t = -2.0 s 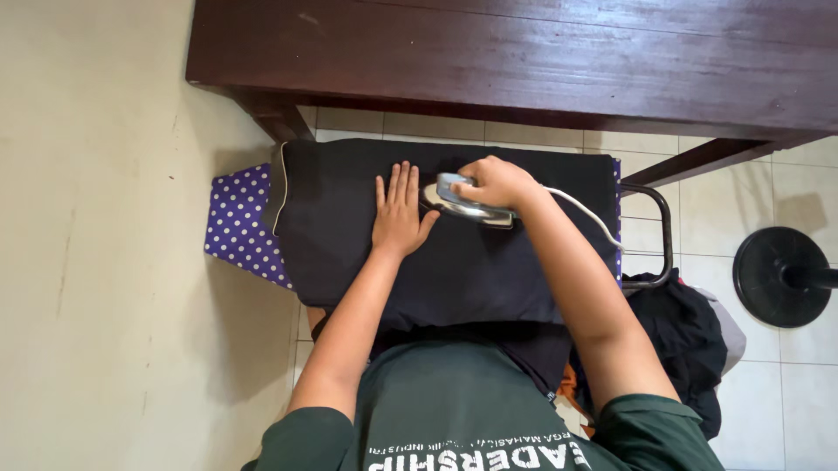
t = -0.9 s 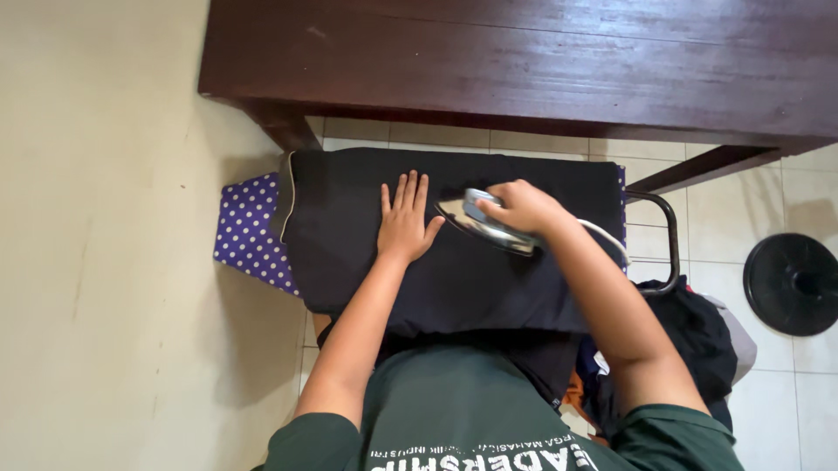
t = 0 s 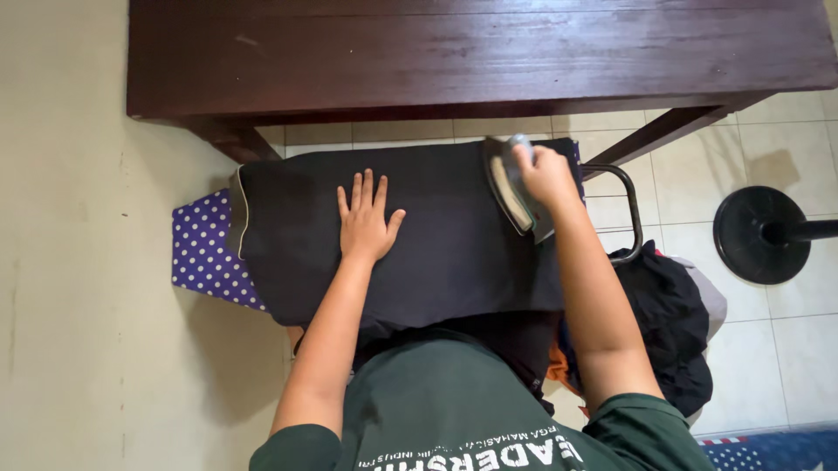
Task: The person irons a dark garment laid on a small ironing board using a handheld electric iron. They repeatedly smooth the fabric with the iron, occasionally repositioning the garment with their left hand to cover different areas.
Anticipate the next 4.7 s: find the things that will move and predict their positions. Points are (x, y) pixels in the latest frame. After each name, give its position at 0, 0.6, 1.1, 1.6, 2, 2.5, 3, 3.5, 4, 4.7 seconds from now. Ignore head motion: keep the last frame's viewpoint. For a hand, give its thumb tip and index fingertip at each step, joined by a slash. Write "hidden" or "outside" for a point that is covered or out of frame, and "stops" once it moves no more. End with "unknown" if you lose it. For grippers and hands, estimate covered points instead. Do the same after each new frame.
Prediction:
light blue and silver electric iron: (520, 190) (486, 199) (479, 204) (472, 193) (467, 178) (478, 171) (510, 181) (482, 265) (479, 258) (494, 288)
left hand: (403, 210)/(382, 176) (442, 225)/(421, 185) (438, 224)/(415, 182) (437, 219)/(407, 180) (437, 219)/(403, 182) (436, 219)/(402, 182) (426, 225)/(408, 194) (410, 254)/(399, 221) (407, 257)/(409, 235) (406, 258)/(407, 235)
right hand: (516, 146)/(523, 156) (480, 181)/(489, 182) (474, 194)/(481, 192) (466, 175)/(474, 179) (456, 144)/(471, 155) (473, 124)/(486, 141) (509, 133)/(520, 150) (472, 270)/(485, 267) (467, 272)/(479, 265) (483, 308)/(496, 295)

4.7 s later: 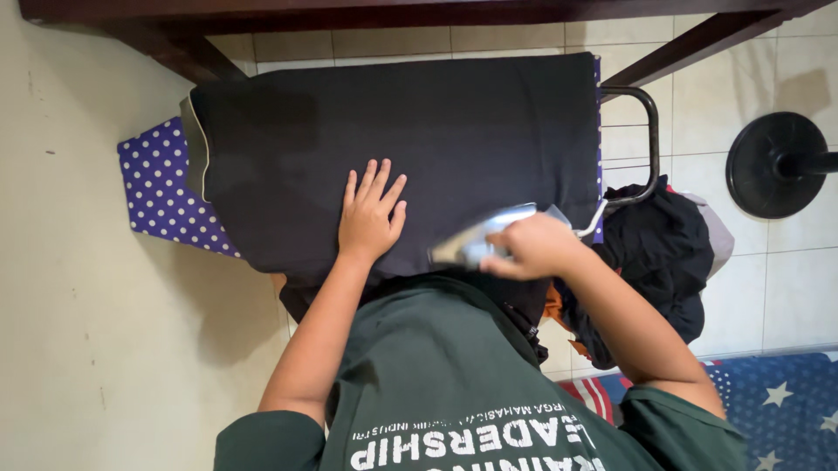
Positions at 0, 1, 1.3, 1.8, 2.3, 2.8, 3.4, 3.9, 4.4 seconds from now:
light blue and silver electric iron: (498, 241) (458, 223) (451, 250) (440, 249) (462, 225) (522, 239) (495, 238) (489, 207) (477, 207)
left hand: (402, 204)/(404, 177) (408, 209)/(402, 176) (396, 212)/(398, 179) (366, 211)/(397, 183) (383, 212)/(401, 184) (394, 202)/(398, 186) (427, 197)/(424, 170) (417, 249)/(418, 187) (402, 205)/(398, 182)
right hand: (483, 263)/(499, 248) (441, 236)/(462, 228) (440, 287)/(449, 265) (421, 275)/(440, 259) (446, 255)/(455, 235) (517, 271)/(520, 249) (481, 266)/(495, 247) (485, 208)/(502, 207) (468, 214)/(489, 211)

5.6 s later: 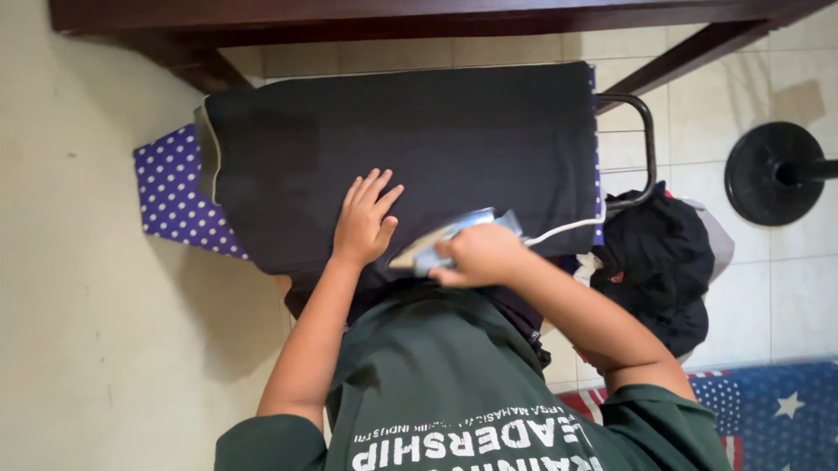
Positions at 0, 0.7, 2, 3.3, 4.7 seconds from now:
light blue and silver electric iron: (453, 245) (527, 241) (485, 228) (481, 180) (484, 166)
left hand: (400, 214)/(400, 185) (444, 211)/(437, 173) (441, 201)/(440, 173) (439, 200)/(422, 156) (441, 177)/(416, 139)
right hand: (439, 278)/(449, 258) (522, 262)/(530, 248) (467, 237)/(485, 230) (470, 179)/(479, 168) (481, 160)/(495, 156)

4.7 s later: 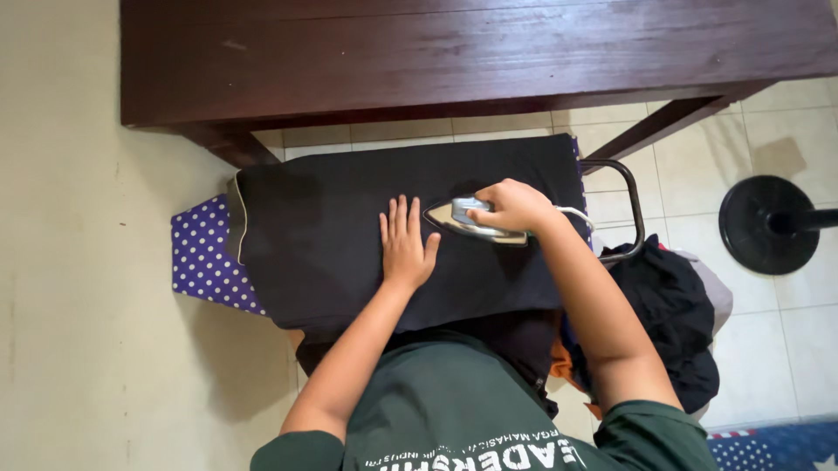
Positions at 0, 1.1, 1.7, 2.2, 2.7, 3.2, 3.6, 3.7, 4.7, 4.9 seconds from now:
light blue and silver electric iron: (477, 220) (489, 186) (478, 178) (466, 182) (469, 182) (544, 178) (531, 197) (547, 185) (500, 177) (504, 177)
left hand: (438, 232)/(414, 200) (428, 201)/(407, 170) (428, 202)/(407, 171) (430, 201)/(402, 168) (427, 200)/(403, 169) (423, 200)/(400, 171) (422, 200)/(400, 171) (425, 200)/(402, 171) (461, 228)/(447, 191) (462, 228)/(448, 191)
right hand: (473, 215)/(486, 211) (478, 147)/(489, 156) (470, 153)/(479, 160) (456, 163)/(465, 165) (454, 159)/(468, 163) (542, 136)/(546, 150) (531, 169)/(538, 179) (547, 142)/(556, 157) (499, 152)/(507, 156) (502, 147)/(511, 159)

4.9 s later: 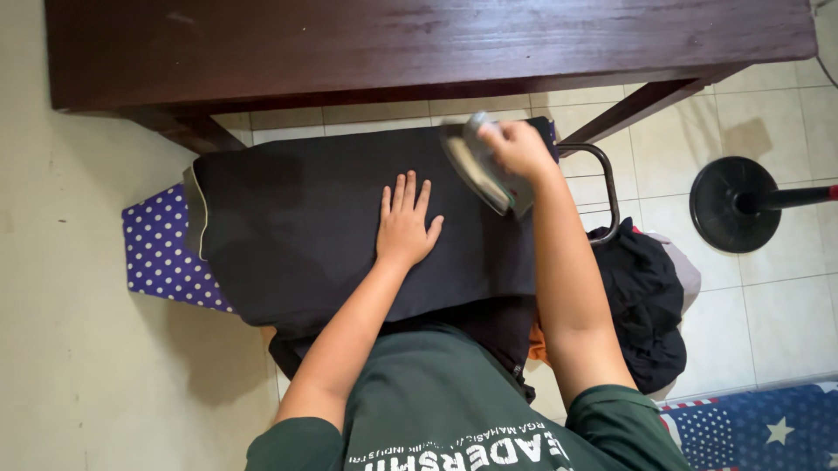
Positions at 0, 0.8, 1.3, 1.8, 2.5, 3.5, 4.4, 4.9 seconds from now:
light blue and silver electric iron: (484, 165) (470, 183) (468, 193) (492, 213) (487, 272) (471, 270) (454, 267) (446, 275)
left hand: (440, 219)/(426, 180) (440, 216)/(413, 173) (443, 218)/(410, 175) (420, 245)/(404, 207) (407, 256)/(394, 217) (409, 274)/(395, 228) (386, 257)/(391, 232) (391, 268)/(390, 233)
right hand: (482, 133)/(492, 146) (466, 163)/(472, 171) (465, 168)/(474, 177) (499, 195)/(505, 203) (483, 293)/(500, 281) (465, 284)/(480, 274) (443, 287)/(457, 274) (426, 303)/(437, 286)

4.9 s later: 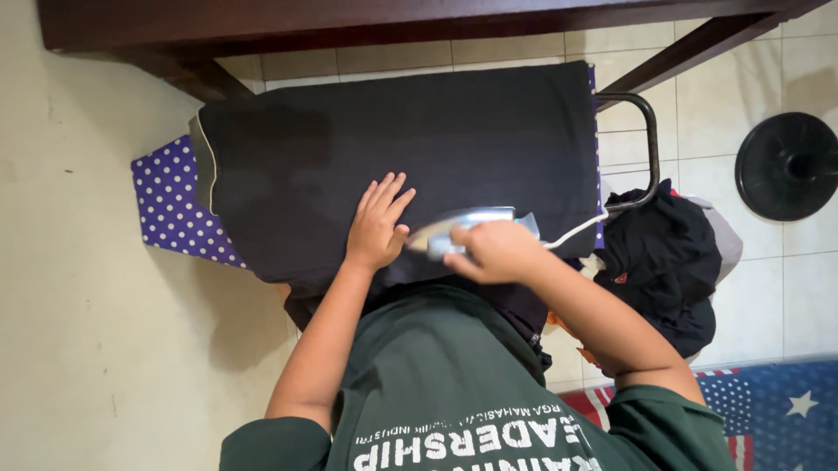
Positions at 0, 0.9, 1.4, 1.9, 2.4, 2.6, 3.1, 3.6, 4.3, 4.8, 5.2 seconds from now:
light blue and silver electric iron: (469, 235) (542, 245) (515, 234) (507, 228) (527, 213) (541, 205) (527, 226) (518, 219) (551, 192) (594, 139) (562, 126)
left hand: (411, 225)/(412, 189) (463, 210)/(452, 170) (463, 205)/(455, 169) (464, 202)/(459, 169) (460, 202)/(457, 169) (459, 202)/(452, 169) (459, 200)/(452, 168) (458, 201)/(450, 168) (477, 186)/(469, 142) (485, 156)/(477, 106) (489, 152)/(468, 96)
right hand: (447, 263)/(459, 246) (533, 271)/(542, 257) (507, 254)/(517, 238) (483, 249)/(502, 240) (519, 219)/(536, 212) (535, 217)/(550, 211) (516, 250)/(530, 240) (500, 233)/(520, 229) (545, 185)/(557, 185) (602, 88)/(602, 109) (565, 109)/(573, 101)

